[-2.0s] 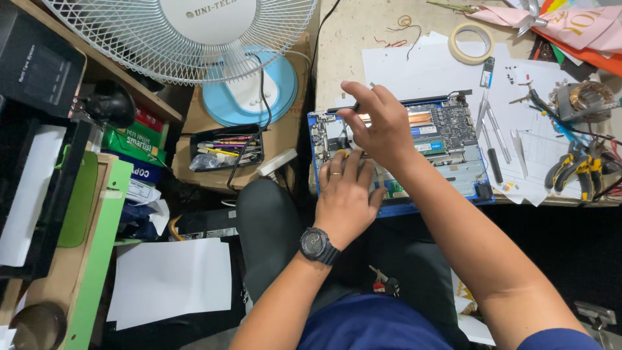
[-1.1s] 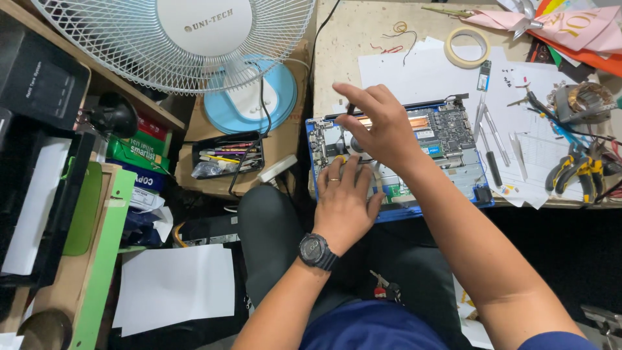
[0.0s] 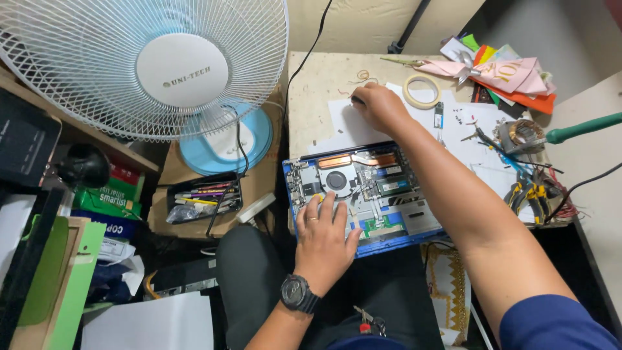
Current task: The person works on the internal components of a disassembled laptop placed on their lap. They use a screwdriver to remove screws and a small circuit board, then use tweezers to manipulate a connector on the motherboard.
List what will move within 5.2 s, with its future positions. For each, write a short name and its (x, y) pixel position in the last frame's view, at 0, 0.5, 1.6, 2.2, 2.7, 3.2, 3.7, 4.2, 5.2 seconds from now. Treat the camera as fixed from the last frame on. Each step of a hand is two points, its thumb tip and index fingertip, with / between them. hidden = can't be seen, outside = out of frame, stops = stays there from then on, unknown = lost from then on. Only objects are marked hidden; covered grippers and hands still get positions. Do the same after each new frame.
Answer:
black-handled precision screwdriver: (356, 99) (347, 98) (331, 192) (332, 195) (334, 188) (333, 194) (335, 204) (340, 204) (346, 171)
left hand: (358, 232)/(343, 204) (360, 234)/(343, 205) (338, 240)/(321, 217) (338, 242)/(321, 219) (337, 243)/(322, 218) (337, 242)/(321, 219) (336, 242)/(321, 218) (331, 227)/(319, 211) (315, 202)/(335, 181)
right hand: (355, 104)/(355, 100) (353, 103)/(355, 101) (341, 193)/(333, 190) (341, 194)/(334, 192) (339, 192)/(334, 188) (338, 197)/(333, 191) (340, 206)/(333, 197) (347, 206)/(329, 196) (345, 174)/(340, 149)

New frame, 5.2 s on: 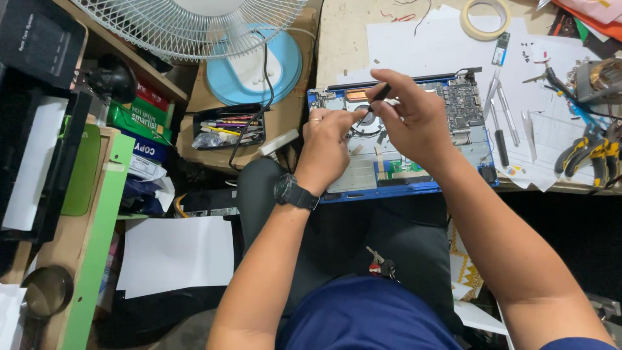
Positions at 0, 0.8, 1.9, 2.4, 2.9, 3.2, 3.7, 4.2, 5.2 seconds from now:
black-handled precision screwdriver: (378, 98) (363, 116) (359, 101) (476, 113) (540, 183) (539, 176) stops
left hand: (340, 137)/(364, 115) (361, 137)/(364, 123) (357, 125)/(363, 115) (374, 138)/(374, 117) (424, 181)/(428, 169) (431, 211)/(445, 187) (420, 197)/(440, 180) (417, 202)/(437, 184) (447, 135)/(448, 126)
right hand: (377, 104)/(375, 71) (360, 116)/(358, 88) (363, 110)/(354, 85) (469, 120)/(491, 110) (540, 178)/(539, 169) (537, 177)/(539, 168) (497, 183)/(498, 178) (485, 163)/(488, 170) (474, 153)/(476, 149)

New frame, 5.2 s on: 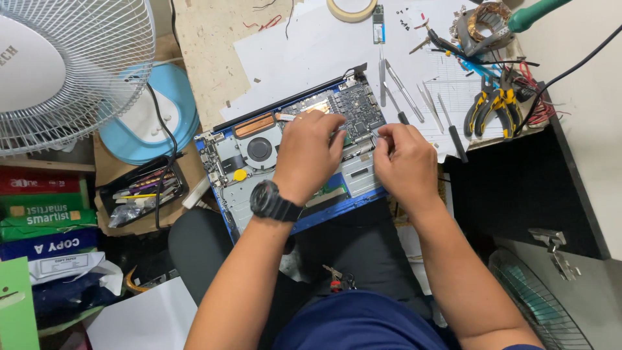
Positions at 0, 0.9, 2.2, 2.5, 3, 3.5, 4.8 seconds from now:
left hand: (344, 134)/(342, 124) (367, 127)/(355, 125) (358, 126)/(354, 125) (357, 124)/(354, 125) (357, 125)/(354, 125) (357, 125)/(354, 125) (365, 129)/(361, 133)

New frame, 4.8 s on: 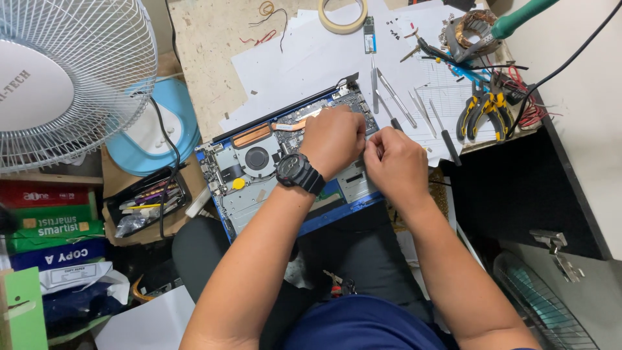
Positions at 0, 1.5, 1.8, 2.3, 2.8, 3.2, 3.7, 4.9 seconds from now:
left hand: (360, 135)/(357, 138) (357, 133)/(355, 136) (359, 133)/(357, 134) (361, 135)/(355, 134) (356, 136)/(354, 139) (357, 134)/(353, 134) (350, 169)/(368, 160) (350, 167)/(370, 152)
right hand: (370, 143)/(375, 144) (370, 143)/(375, 145) (370, 143)/(375, 144) (370, 143)/(374, 142) (378, 152)/(381, 145) (372, 161)/(374, 158) (373, 182)/(371, 164) (384, 164)/(383, 148)

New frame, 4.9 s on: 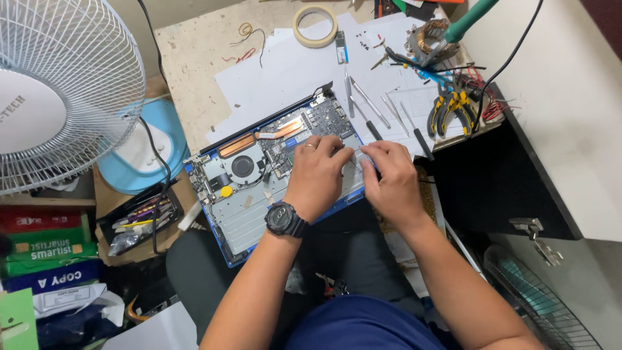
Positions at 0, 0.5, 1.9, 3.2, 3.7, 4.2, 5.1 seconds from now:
M.2 SSD with blue and white label: (341, 48) (340, 42) (350, 156) (253, 234) stops
left hand: (334, 167)/(351, 152) (334, 169)/(351, 140) (336, 156)/(348, 138) (261, 240)/(253, 218) stops
right hand: (365, 162)/(363, 147) (347, 52)/(355, 43) (354, 171)/(357, 152) (294, 228)/(290, 196) stops

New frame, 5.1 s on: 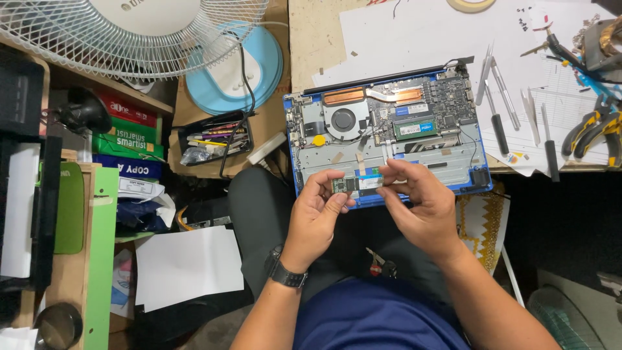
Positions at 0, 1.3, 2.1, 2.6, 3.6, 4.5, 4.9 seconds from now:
M.2 SSD with blue and white label: (358, 183) (440, 141) (500, 152) (483, 154) (478, 150) (474, 147) (473, 146)
left hand: (345, 196)/(343, 175) (340, 188)/(335, 163) (447, 167)/(477, 147) (438, 161)/(463, 143) (430, 171)/(457, 146) stops
right hand: (382, 191)/(391, 161) (445, 158)/(455, 136) (498, 172)/(517, 153) (482, 170)/(503, 152) (474, 168)/(503, 145) (469, 165)/(498, 143) (470, 164)/(498, 143)

